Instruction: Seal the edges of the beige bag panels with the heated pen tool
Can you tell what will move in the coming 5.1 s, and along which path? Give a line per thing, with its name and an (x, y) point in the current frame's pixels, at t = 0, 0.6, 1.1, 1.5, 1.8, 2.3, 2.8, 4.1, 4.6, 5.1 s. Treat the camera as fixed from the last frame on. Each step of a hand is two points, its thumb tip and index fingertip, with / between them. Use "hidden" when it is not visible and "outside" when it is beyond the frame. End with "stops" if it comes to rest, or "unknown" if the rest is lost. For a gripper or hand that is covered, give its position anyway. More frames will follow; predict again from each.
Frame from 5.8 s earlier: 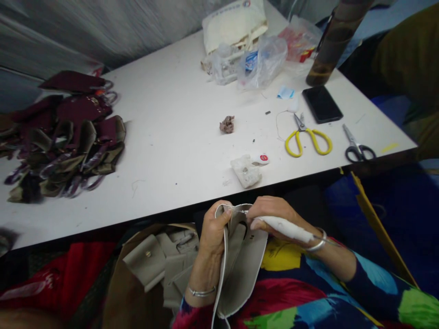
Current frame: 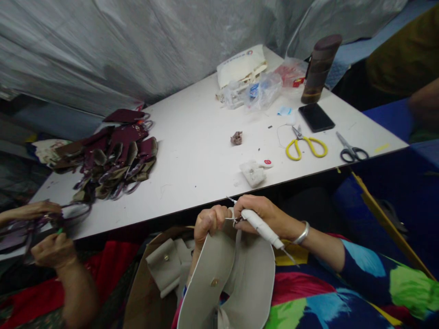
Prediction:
beige bag: (230, 279) (237, 263) (228, 261) (243, 251) (252, 245) (258, 222) (254, 213) (249, 215) stops
white wrapped pen tool: (262, 228) (258, 228) (269, 231) (315, 201) (315, 186) (302, 171) (275, 169) (282, 179) stops
small white bottle with red label: (266, 164) (266, 164) (266, 164) (266, 164) (266, 164) (266, 164) (265, 162) (264, 173) stops
left hand: (209, 214)/(211, 233) (238, 226)/(236, 208) (213, 230)/(212, 232) unknown
right hand: (237, 223)/(239, 221) (235, 219)/(238, 215) (239, 213)/(243, 214) (288, 181)/(286, 184) (289, 169)/(284, 169) (277, 162)/(277, 162) (265, 165)/(260, 159) (273, 168)/(264, 171) stops

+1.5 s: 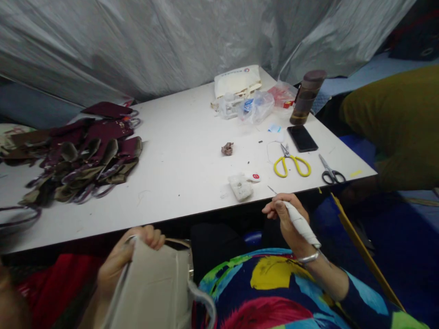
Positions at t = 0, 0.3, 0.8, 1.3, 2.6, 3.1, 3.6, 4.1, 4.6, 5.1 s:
beige bag: (224, 276) (234, 267) (242, 241) (240, 230) (234, 232) stops
white wrapped pen tool: (300, 223) (301, 207) (288, 190) (263, 185) (270, 197) stops
small white bottle with red label: (254, 178) (254, 178) (254, 178) (253, 176) (253, 188) (252, 188) (251, 188) stops
right hand: (275, 200)/(273, 203) (277, 188)/(272, 186) (266, 179)/(265, 178) (253, 179)/(250, 174) (261, 185)/(252, 186) stops

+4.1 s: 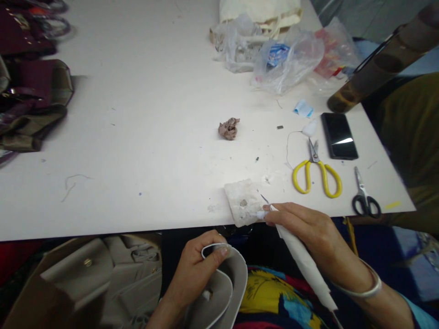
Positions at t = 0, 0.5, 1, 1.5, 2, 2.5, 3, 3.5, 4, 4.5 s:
beige bag: (224, 289) (224, 289) (224, 288) (225, 292) (225, 325) outside outside outside outside outside
white wrapped pen tool: (305, 264) (306, 265) (307, 264) (298, 210) (298, 218) (322, 241) (310, 238) (303, 235) (322, 278) (315, 280)
small white bottle with red label: (262, 214) (262, 214) (263, 215) (258, 190) (262, 190) stops
left hand: (227, 247)/(226, 257) (228, 248)/(226, 258) (228, 247)/(226, 257) (232, 254)/(227, 263) (236, 267)/(234, 269) (242, 286)/(240, 289) (244, 286)/(239, 280) (245, 289)/(240, 282) (250, 292)/(244, 285) (257, 305)/(248, 301)
right hand: (285, 222)/(265, 220) (285, 222)/(266, 220) (285, 223)/(266, 223) (267, 190)/(266, 190) (275, 195)/(270, 185) (279, 227)/(278, 220) (280, 228)/(274, 225) (274, 226)/(272, 224) (277, 280)/(273, 280) (273, 285)/(272, 287)

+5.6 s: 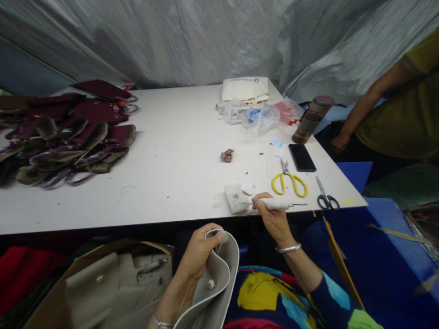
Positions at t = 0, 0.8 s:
white wrapped pen tool: (272, 204) (273, 213)
right hand: (255, 198)/(254, 204) (252, 210)/(251, 217)

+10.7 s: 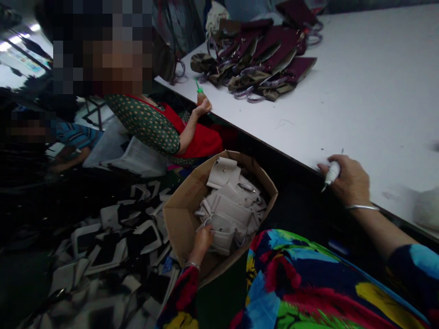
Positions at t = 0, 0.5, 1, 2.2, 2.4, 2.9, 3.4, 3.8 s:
beige bag: (221, 234) (220, 247) outside outside outside outside (431, 291) outside
white wrapped pen tool: (333, 173) (366, 183) outside outside outside outside outside outside
left hand: (218, 226)/(215, 228) (196, 207)/(195, 220) outside/(383, 249) outside outside outside outside outside
right hand: (320, 166)/(326, 161) (348, 166)/(342, 166) outside outside outside outside outside outside

